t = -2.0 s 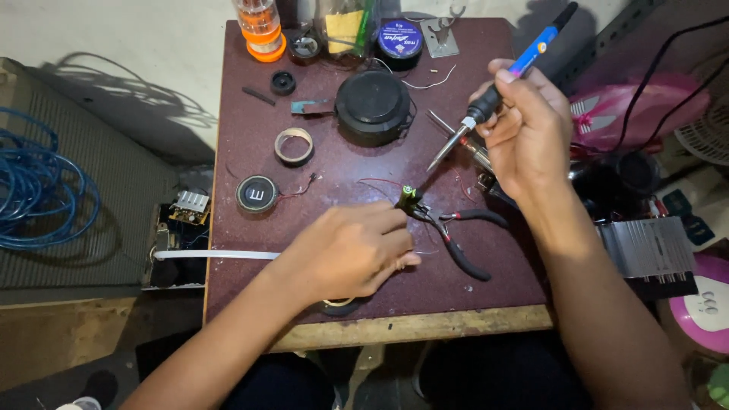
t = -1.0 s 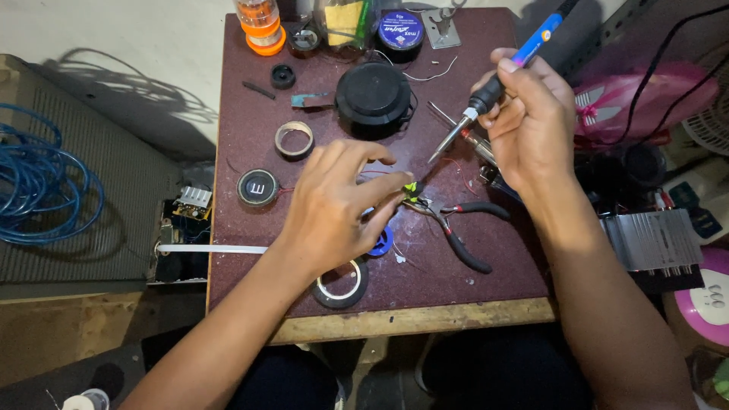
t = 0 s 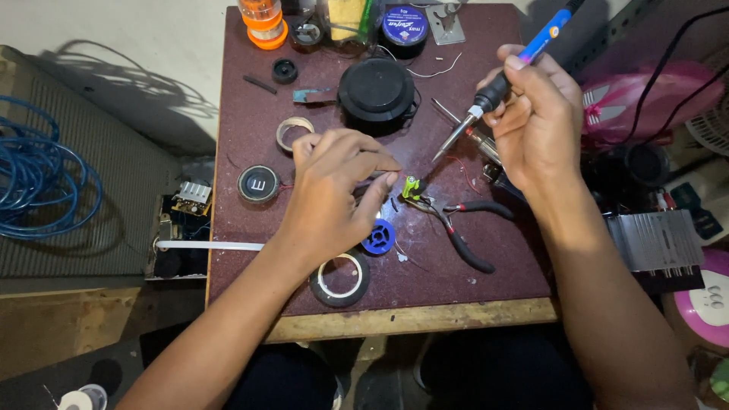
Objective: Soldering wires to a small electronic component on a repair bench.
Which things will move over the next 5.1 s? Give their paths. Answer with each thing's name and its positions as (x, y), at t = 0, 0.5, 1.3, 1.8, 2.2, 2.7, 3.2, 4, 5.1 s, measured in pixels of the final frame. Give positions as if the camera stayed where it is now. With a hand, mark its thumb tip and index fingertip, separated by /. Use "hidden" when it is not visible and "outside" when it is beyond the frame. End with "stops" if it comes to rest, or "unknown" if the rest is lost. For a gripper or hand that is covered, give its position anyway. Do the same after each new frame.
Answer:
blue-handled soldering iron: (498, 84) (497, 86) (478, 96) (474, 98) (472, 100) (469, 100) (469, 100) (473, 98) (481, 92)
right hand: (509, 64)/(503, 53) (507, 65)/(500, 55) (488, 71)/(482, 59) (480, 76)/(476, 61) (478, 76)/(475, 63) (475, 78)/(473, 64) (474, 77)/(471, 66) (479, 74)/(475, 64) (484, 71)/(479, 60)

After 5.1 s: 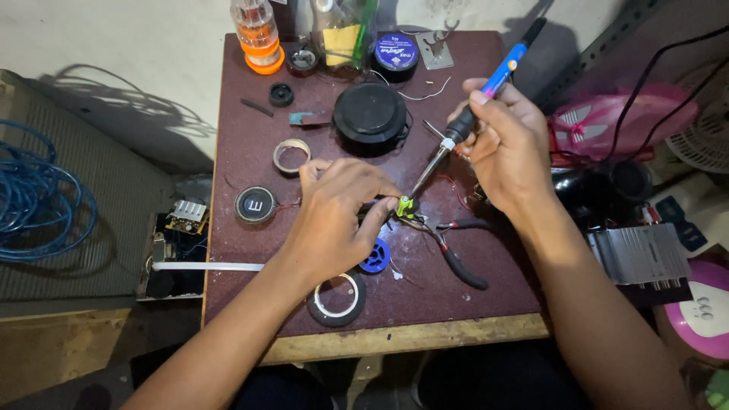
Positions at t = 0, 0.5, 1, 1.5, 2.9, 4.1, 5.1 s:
blue-handled soldering iron: (469, 116) (489, 108) (508, 96) stops
left hand: (392, 201)/(397, 200) (387, 197)/(396, 193) (399, 217)/(404, 189) (395, 211)/(401, 188) (397, 219)/(406, 198) (396, 210)/(406, 202) (391, 206)/(405, 194)
right hand: (472, 97)/(467, 86) (497, 88)/(490, 77) (522, 78)/(515, 69) stops

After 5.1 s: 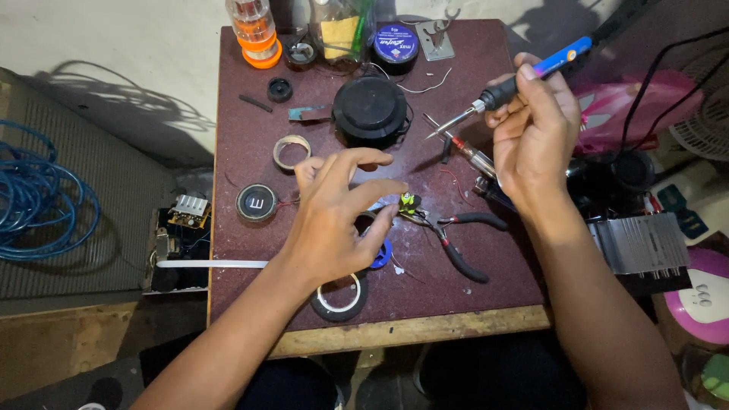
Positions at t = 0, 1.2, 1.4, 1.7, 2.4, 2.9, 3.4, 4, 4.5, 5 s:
blue-handled soldering iron: (507, 90) (506, 90) (506, 90) (506, 90) (504, 90) (504, 91) (478, 107) (463, 115) stops
right hand: (523, 70)/(518, 62) (523, 72)/(518, 61) (523, 72)/(520, 61) (523, 72)/(521, 61) (521, 72)/(518, 60) (519, 71)/(518, 61) (486, 91)/(481, 76) (464, 102)/(460, 86) (461, 103)/(455, 89) (466, 98)/(461, 86)

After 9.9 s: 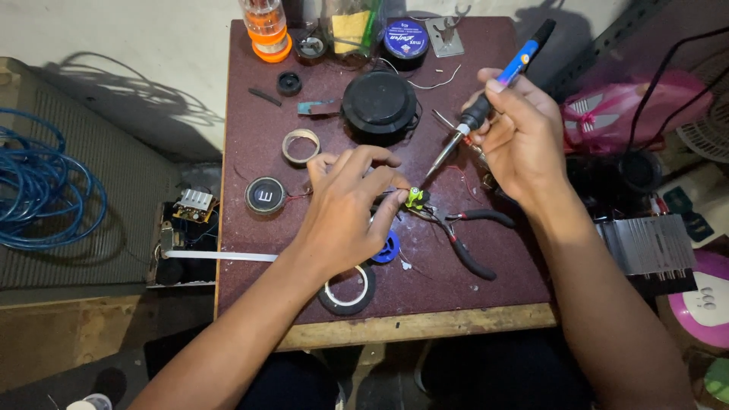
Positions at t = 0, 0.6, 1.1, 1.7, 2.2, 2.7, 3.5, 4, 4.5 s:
blue spool of solder wire: (386, 247) (386, 247) (386, 247) (386, 253) (356, 226) (348, 214) hidden hidden hidden
long white glue stick: (226, 255) (226, 255) (214, 261) (133, 338) stops
left hand: (399, 193)/(405, 188) (395, 196)/(405, 183) (400, 270)/(405, 243) (403, 273)/(409, 241) (365, 229)/(384, 219) (383, 209)/(366, 216) (353, 183)/(387, 182) stops
right hand: (489, 87)/(482, 79) (491, 84)/(483, 73) (496, 87)/(490, 75) (499, 85)/(494, 75) (500, 86)/(493, 75) (500, 83)/(494, 70) (487, 90)/(479, 79) (478, 95)/(472, 82) (477, 94)/(472, 82)

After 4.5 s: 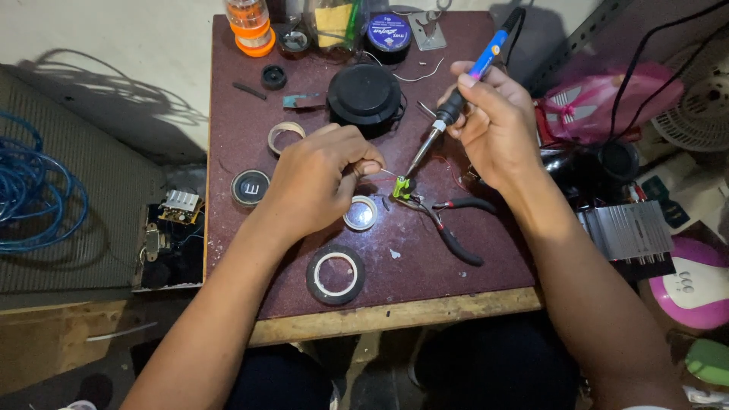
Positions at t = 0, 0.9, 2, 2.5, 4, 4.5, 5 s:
left hand: (344, 174)/(375, 171) (345, 173)/(375, 170) (347, 170)/(374, 171) (346, 171)/(373, 172) (358, 161)/(374, 163) (389, 222)/(387, 222) (390, 220)/(384, 213)

